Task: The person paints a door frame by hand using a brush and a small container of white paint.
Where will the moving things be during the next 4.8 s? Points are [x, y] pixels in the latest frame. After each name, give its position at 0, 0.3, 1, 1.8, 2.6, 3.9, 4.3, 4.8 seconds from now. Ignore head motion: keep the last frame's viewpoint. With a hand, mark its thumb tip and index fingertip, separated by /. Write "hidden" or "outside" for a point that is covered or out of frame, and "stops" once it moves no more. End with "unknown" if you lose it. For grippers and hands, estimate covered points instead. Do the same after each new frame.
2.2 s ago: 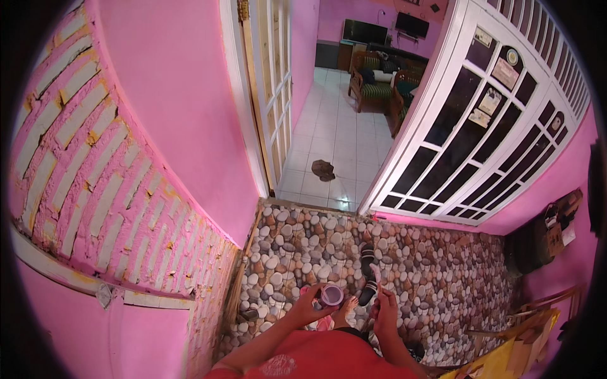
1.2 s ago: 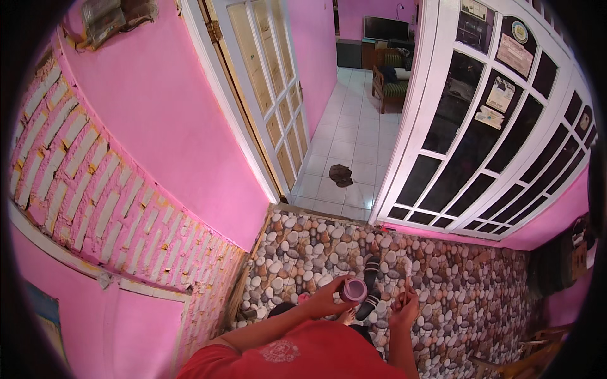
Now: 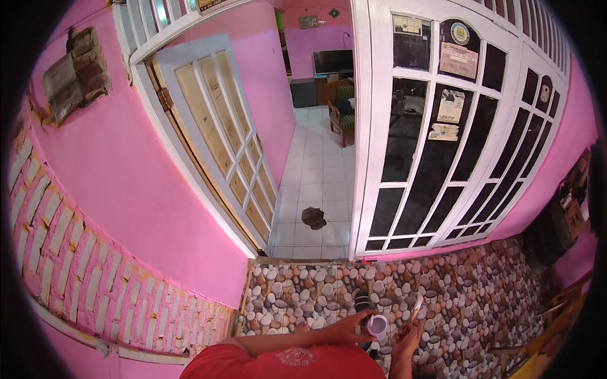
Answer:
small plastic paint cup: [377, 325] [369, 321] [366, 323] [368, 322] [357, 306] [342, 300] stops
wooden-handled paintbrush: [415, 311] [408, 311] [406, 321] [406, 317] [394, 296] [382, 293] stops
left hand: [373, 340]/[379, 314] [365, 336]/[372, 312] [361, 338]/[371, 317] [364, 334]/[370, 314] [356, 321]/[357, 296] [343, 314]/[343, 291] stops
right hand: [411, 324]/[414, 318] [402, 323]/[404, 320] [398, 331]/[400, 328] [401, 328]/[399, 325] [393, 309]/[389, 310] [382, 306]/[384, 303] [380, 305]/[382, 301] [378, 305]/[379, 302]

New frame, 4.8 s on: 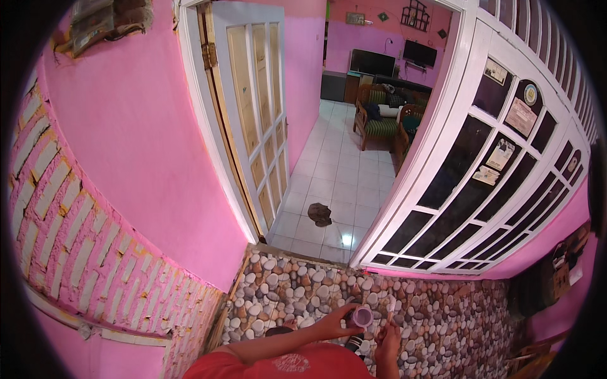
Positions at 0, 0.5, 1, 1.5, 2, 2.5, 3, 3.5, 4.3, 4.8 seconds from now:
small plastic paint cup: [361, 317] [360, 317] [353, 283] [352, 272] [337, 263] [311, 275] [301, 266] [286, 245] [301, 172] [332, 166]
wooden-handled paintbrush: [391, 312] [390, 314] [399, 310] [396, 312] [386, 307] [364, 302] [358, 290] [346, 266] [341, 202] [357, 208]
left hand: [361, 332]/[363, 307] [360, 332]/[361, 308] [351, 300]/[353, 268] [351, 287]/[354, 253] [336, 278]/[341, 245] [310, 291]/[315, 265] [302, 282]/[306, 254] [289, 259]/[290, 236] [306, 179]/[302, 166] [332, 171]/[337, 163]
right hand: [388, 324]/[389, 321] [388, 326]/[389, 323] [396, 324]/[397, 320] [391, 326]/[392, 322] [380, 322]/[382, 319] [357, 315]/[361, 313] [352, 302]/[355, 301] [343, 277]/[344, 277] [341, 208]/[341, 208] [352, 213]/[354, 214]

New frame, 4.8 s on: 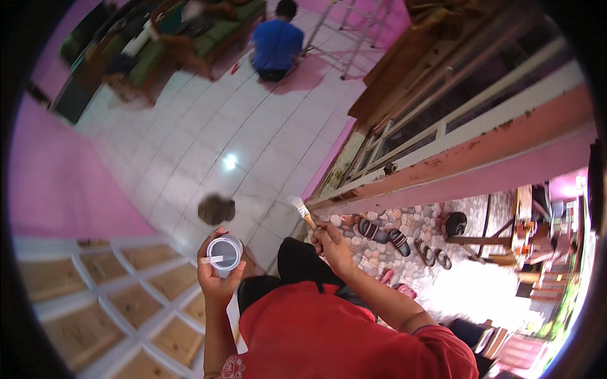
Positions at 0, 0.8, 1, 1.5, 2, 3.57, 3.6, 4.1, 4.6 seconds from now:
small plastic paint cup: [224, 254] [206, 187] [231, 154] [288, 121] [297, 116] [193, 187] [196, 189] [248, 212] [262, 234]
wooden-handled paintbrush: [306, 215] [263, 173] [285, 161] [301, 166] [277, 158] [139, 224] [141, 226] [193, 272] [219, 296]
left hand: [244, 263]/[216, 235] [214, 197]/[207, 176] [236, 166]/[235, 143] [282, 134]/[298, 116] [284, 123]/[307, 120] [185, 182]/[197, 196] [187, 183]/[200, 198] [234, 209]/[257, 220] [249, 231]/[274, 241]
right hand: [318, 232]/[315, 225] [269, 182]/[267, 175] [286, 172]/[287, 165] [295, 177]/[301, 174] [265, 163]/[270, 165] [129, 214]/[134, 219] [131, 216]/[135, 221] [177, 266]/[183, 269] [202, 292]/[209, 294]

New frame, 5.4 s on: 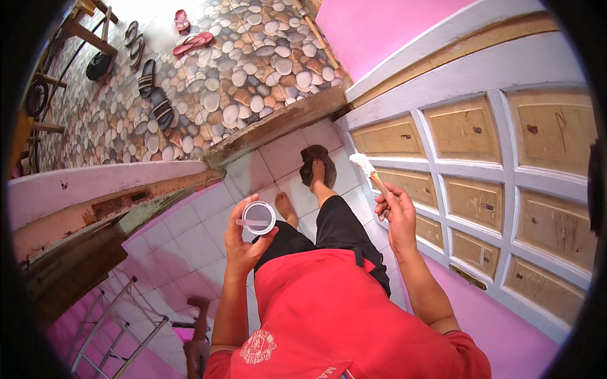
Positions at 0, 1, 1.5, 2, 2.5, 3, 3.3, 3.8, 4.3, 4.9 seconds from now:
small plastic paint cup: [258, 218] [273, 200] [285, 195] [296, 191] [293, 187] [289, 184] [287, 183] [276, 201] stops
wooden-handled paintbrush: [373, 175] [381, 178] [386, 174] [389, 177] [391, 182] [382, 161] [377, 158] [367, 165] [376, 175] [373, 169]
left hand: [274, 232]/[251, 200] [284, 216]/[266, 181] [295, 210]/[281, 173] [303, 208]/[293, 170] unknown
right hand: [390, 195]/[384, 186] [397, 198]/[391, 190] [401, 196]/[396, 186] [403, 198]/[398, 188] [404, 203]/[400, 194] [398, 182]/[393, 173] [393, 179]/[388, 169] [386, 184]/[380, 176] [394, 195]/[389, 186] [392, 189]/[386, 180]

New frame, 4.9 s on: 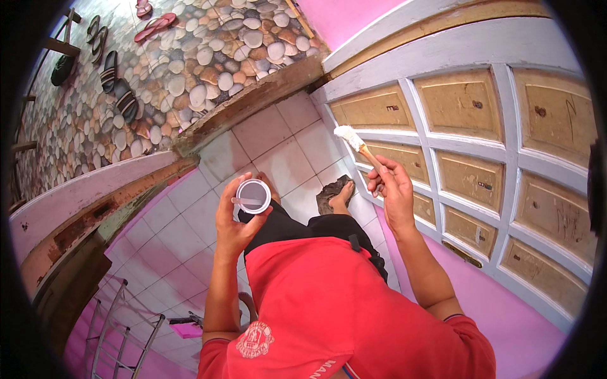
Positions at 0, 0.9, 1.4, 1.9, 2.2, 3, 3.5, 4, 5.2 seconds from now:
small plastic paint cup: [252, 197] [238, 220] [246, 255] [262, 272] [258, 253] [284, 270] [241, 276] [222, 273] [163, 298]
wooden-handled paintbrush: [361, 147] [363, 154] [389, 158] [378, 157] [394, 148] [356, 143] [284, 126] [188, 147] hidden
left hand: [264, 210]/[244, 178] [258, 231]/[225, 200] [271, 257]/[232, 242] [285, 270]/[246, 262] [279, 251]/[244, 242] [302, 272]/[269, 264] [265, 276]/[220, 271] [247, 270]/[201, 268] [183, 304]/[147, 289]
right hand: [384, 170]/[376, 160] [387, 177]/[378, 166] [410, 179]/[401, 169] [400, 174]/[391, 164] [413, 168]/[406, 158] [386, 159]/[374, 148] [333, 141]/[316, 128] [236, 137]/[216, 126] unknown

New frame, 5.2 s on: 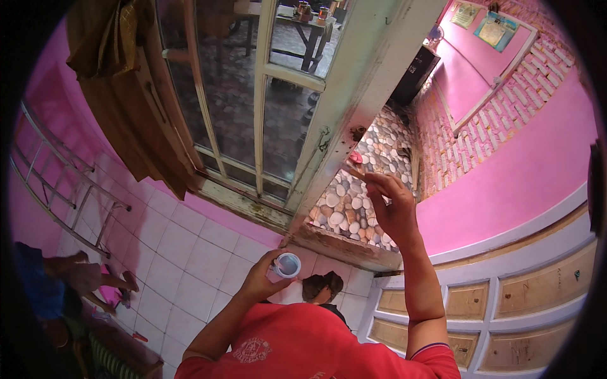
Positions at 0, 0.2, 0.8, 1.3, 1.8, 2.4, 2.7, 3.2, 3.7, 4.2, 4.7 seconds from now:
small plastic paint cup: [287, 265] [285, 265] [286, 266] [286, 266] [283, 266] [280, 265] [279, 266] [276, 267] [272, 267] [265, 269] [265, 270]
wooden-handled paintbrush: [353, 171] [347, 166] [352, 162] [358, 161] [359, 175] [343, 189] [333, 198] [330, 201] [319, 210] [314, 214] [314, 217]
left hand: [294, 281]/[286, 250] [293, 280]/[283, 250] [292, 281]/[285, 253] [293, 281]/[287, 252] [290, 279]/[284, 252] [287, 281]/[279, 252] [287, 282]/[278, 252] [284, 282]/[275, 253] [280, 282]/[271, 253] [272, 283]/[263, 254] [273, 284]/[263, 255]
right hand: [371, 188]/[370, 176] [366, 196]/[366, 182] [373, 192]/[375, 180] [373, 193]/[376, 180] [369, 195]/[371, 183] [354, 209]/[355, 199] [342, 216]/[343, 205] [337, 221]/[338, 210] [328, 227]/[329, 217] [323, 227]/[324, 218] [323, 228]/[324, 219]

